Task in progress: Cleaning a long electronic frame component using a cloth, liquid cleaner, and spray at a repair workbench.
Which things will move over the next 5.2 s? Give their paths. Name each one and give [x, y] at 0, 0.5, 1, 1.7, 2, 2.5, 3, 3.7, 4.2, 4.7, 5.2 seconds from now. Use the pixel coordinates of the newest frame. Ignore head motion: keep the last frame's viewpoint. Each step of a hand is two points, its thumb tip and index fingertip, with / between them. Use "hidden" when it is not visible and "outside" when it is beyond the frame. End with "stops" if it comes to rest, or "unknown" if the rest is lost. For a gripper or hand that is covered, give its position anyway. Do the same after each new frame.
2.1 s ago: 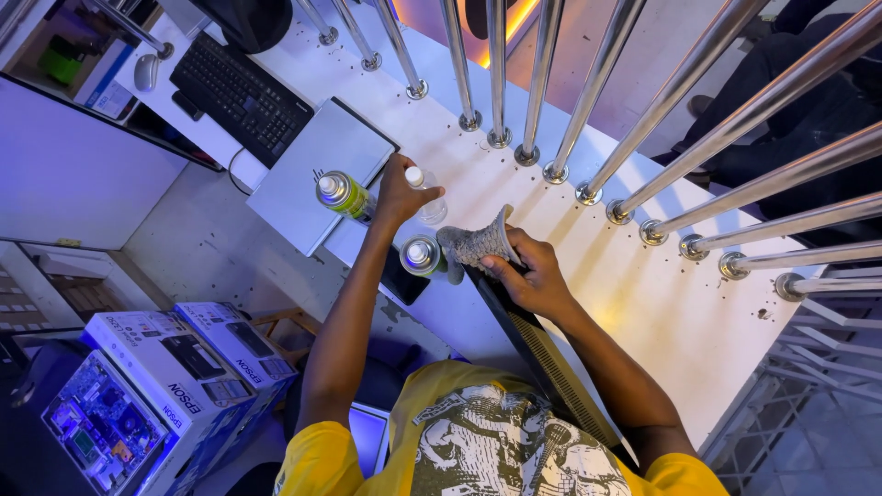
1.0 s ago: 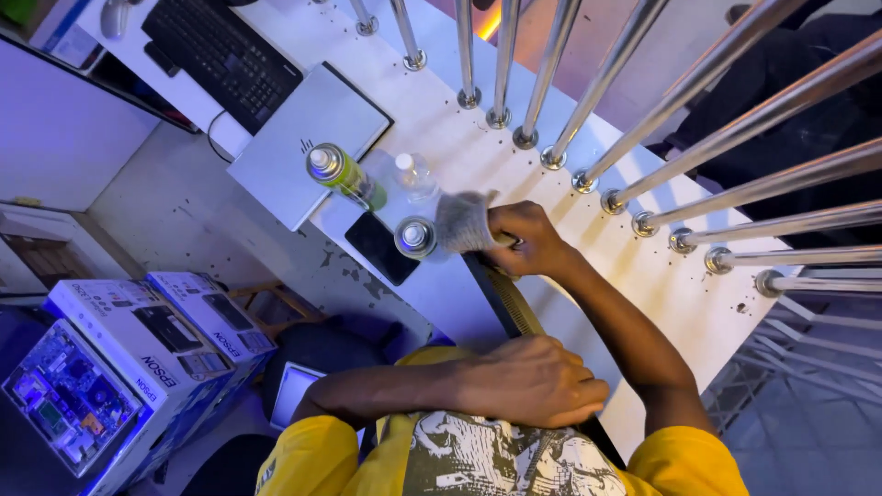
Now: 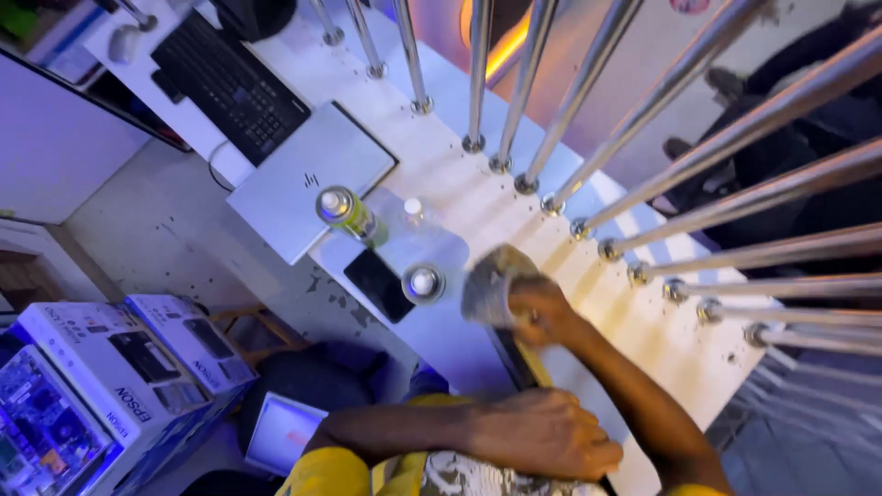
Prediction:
grey cleaning cloth: [492, 288] [494, 303] [504, 289] [479, 295] [476, 305] [573, 313] [494, 297] [470, 285] [509, 315] [469, 311] [471, 281]
long black electronic frame panel: [535, 386] [535, 384] [526, 373] [526, 382] [524, 386] [520, 367] [528, 380] [567, 443] [522, 393] [531, 382] [537, 386]
left hand: [611, 458]/[586, 451] [605, 469]/[585, 457] [603, 463]/[585, 452] [596, 475]/[580, 455] [604, 469]/[584, 456] [602, 467]/[583, 453] [599, 478]/[578, 460] [595, 482]/[579, 473] [598, 476]/[577, 465] [601, 467]/[577, 459] [603, 469]/[574, 466]
right hand: [513, 323]/[502, 310] [523, 324]/[509, 342] [520, 327]/[528, 329] [513, 313]/[485, 303] [519, 325]/[480, 302] [601, 294]/[592, 288] [506, 323]/[507, 319] [490, 304]/[478, 286] [521, 334]/[528, 341] [510, 315]/[494, 307] [487, 291]/[486, 281]

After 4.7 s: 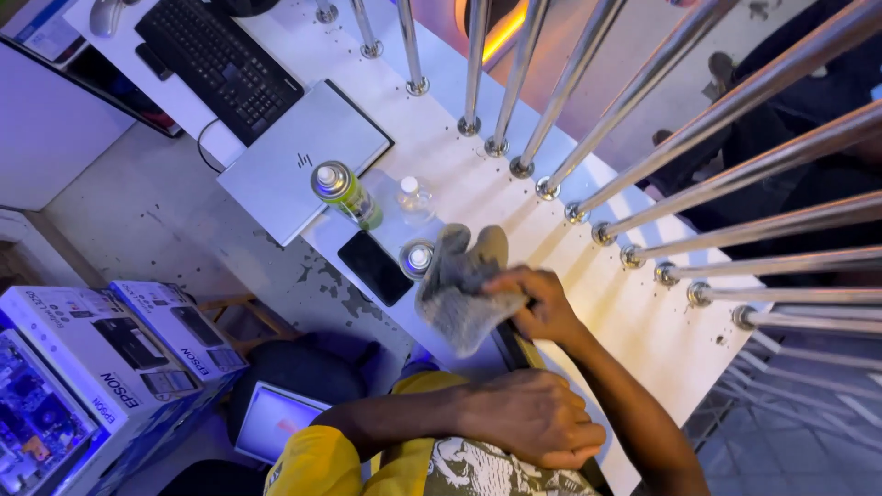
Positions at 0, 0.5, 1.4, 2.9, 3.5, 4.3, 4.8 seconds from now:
grey cleaning cloth: [464, 292] [466, 262] [465, 287] [483, 315] [470, 282] [464, 282] [473, 304]
left hand: [596, 441]/[573, 435] [598, 443]/[569, 442] [599, 486]/[562, 450] [598, 480]/[566, 446] [601, 485]/[567, 454] [595, 488]/[563, 452] [584, 486]/[559, 453]
right hand: [505, 296]/[489, 288] [483, 272]/[482, 263] [492, 272]/[476, 271] [517, 325]/[492, 326] [493, 268]/[479, 270] [494, 280]/[485, 266] [512, 317]/[491, 304]

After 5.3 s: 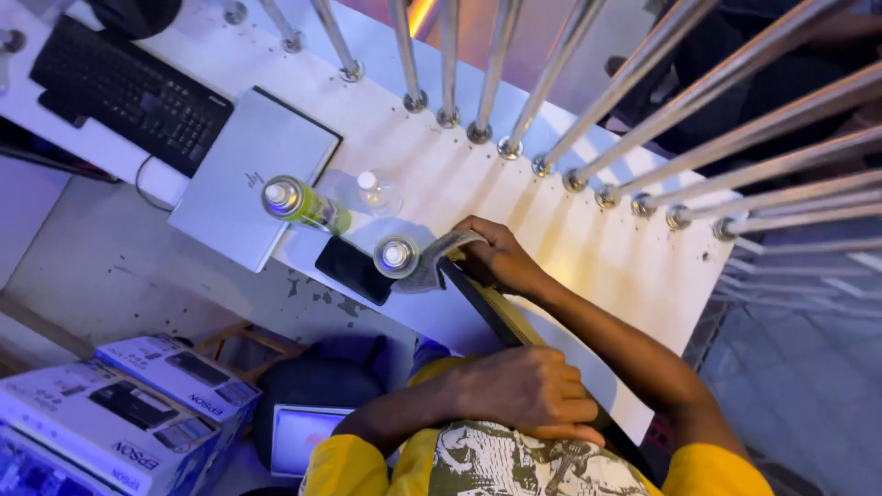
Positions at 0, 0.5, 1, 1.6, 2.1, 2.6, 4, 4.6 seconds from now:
grey cleaning cloth: [434, 259] [462, 310] [504, 318] [545, 293] [630, 333] [589, 403] [469, 233] [461, 226]
long black electronic frame panel: [521, 342] [595, 418] [545, 394] [565, 384] [575, 379] [544, 355] [536, 342] [539, 347]
left hand: [604, 445]/[566, 412] [600, 443]/[563, 418] [441, 319]/[440, 309] [438, 264]/[462, 240] [504, 225]/[502, 241] [489, 239]/[490, 242] [497, 256]/[409, 186] [492, 257]/[450, 216]
right hand: [461, 237]/[452, 245] [516, 338]/[499, 327] [543, 308]/[530, 305] [600, 283]/[577, 277] [659, 335]/[616, 331] [625, 493]/[598, 450] [486, 242]/[481, 256] [502, 250]/[511, 276]

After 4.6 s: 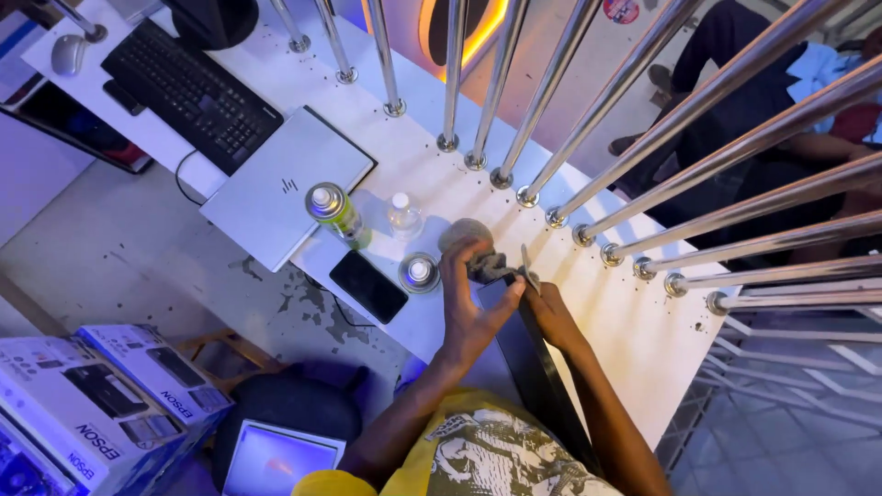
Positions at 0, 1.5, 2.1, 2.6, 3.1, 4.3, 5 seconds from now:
grey cleaning cloth: [482, 256] [487, 270] [524, 277] [483, 254] [472, 257] [524, 264] [503, 272]
long black electronic frame panel: [542, 382] [570, 393] [517, 357] [505, 339] [510, 352] [557, 377] [536, 349]
left hand: [519, 280]/[485, 239] [511, 287]/[465, 247] [463, 307]/[459, 278] [454, 301]/[454, 285] [465, 307]/[461, 292] [493, 286]/[502, 300] [503, 293]/[505, 296]
right hand: [518, 284]/[522, 311] [507, 259]/[499, 284] [592, 280]/[573, 265] [530, 261]/[525, 244] [497, 269]/[485, 264] [521, 275]/[536, 304] [514, 287]/[518, 311]

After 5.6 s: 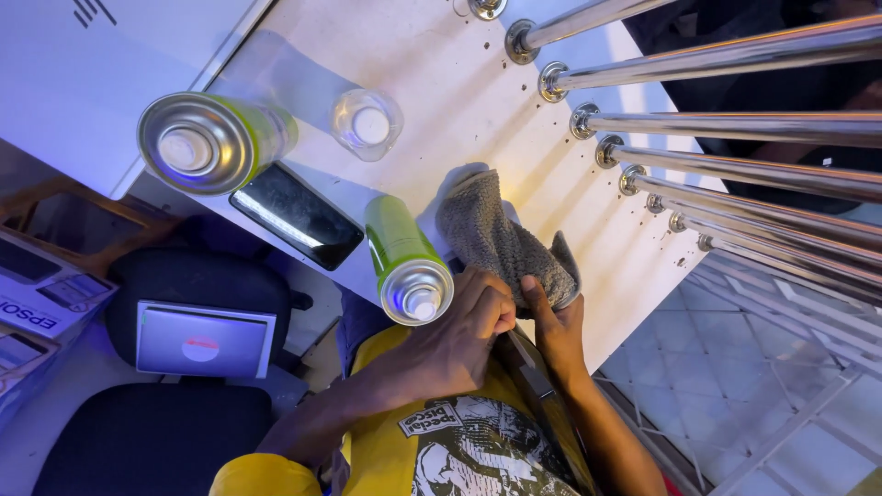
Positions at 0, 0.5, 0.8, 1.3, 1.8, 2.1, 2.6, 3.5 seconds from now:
grey cleaning cloth: [503, 241] [495, 245] [492, 246] [484, 248] [480, 273] [471, 307] [454, 315] [460, 310]
long black electronic frame panel: [547, 400] [529, 395] [528, 402] [530, 418] [512, 440] [473, 442] [463, 453] [468, 459]
left hand: [504, 320]/[498, 340] [483, 321]/[485, 318] [489, 335]/[485, 323] [478, 352]/[467, 354] [449, 389]/[447, 381] [431, 386]/[431, 378] [411, 407]/[409, 413] [412, 402]/[408, 411]
right hand: [528, 280]/[524, 297] [524, 276]/[520, 292] [516, 268]/[511, 289] [501, 293]/[498, 308] [476, 312]/[476, 333] [463, 315]/[467, 340] [456, 316]/[456, 338] [465, 325]/[477, 290]

